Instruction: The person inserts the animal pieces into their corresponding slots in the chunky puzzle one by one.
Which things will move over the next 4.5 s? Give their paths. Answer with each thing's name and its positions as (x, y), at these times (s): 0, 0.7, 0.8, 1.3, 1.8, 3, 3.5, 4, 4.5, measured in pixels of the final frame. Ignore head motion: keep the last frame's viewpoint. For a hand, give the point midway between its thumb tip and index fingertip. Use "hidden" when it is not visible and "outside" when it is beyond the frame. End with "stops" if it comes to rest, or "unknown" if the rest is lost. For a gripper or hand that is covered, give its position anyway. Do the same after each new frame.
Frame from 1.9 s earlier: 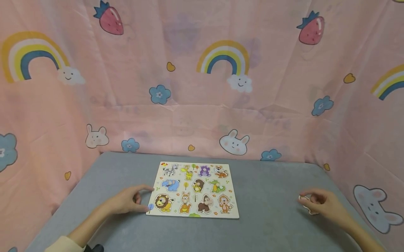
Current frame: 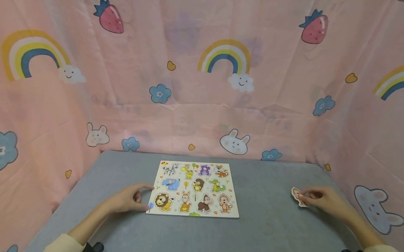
monkey puzzle piece: (299, 197) (281, 183) (278, 182) (266, 182) (255, 187) (232, 195) (227, 198) (225, 202) hidden
right hand: (303, 194) (286, 183) (283, 182) (272, 182) (260, 186) (237, 194) (232, 196) (230, 201) unknown

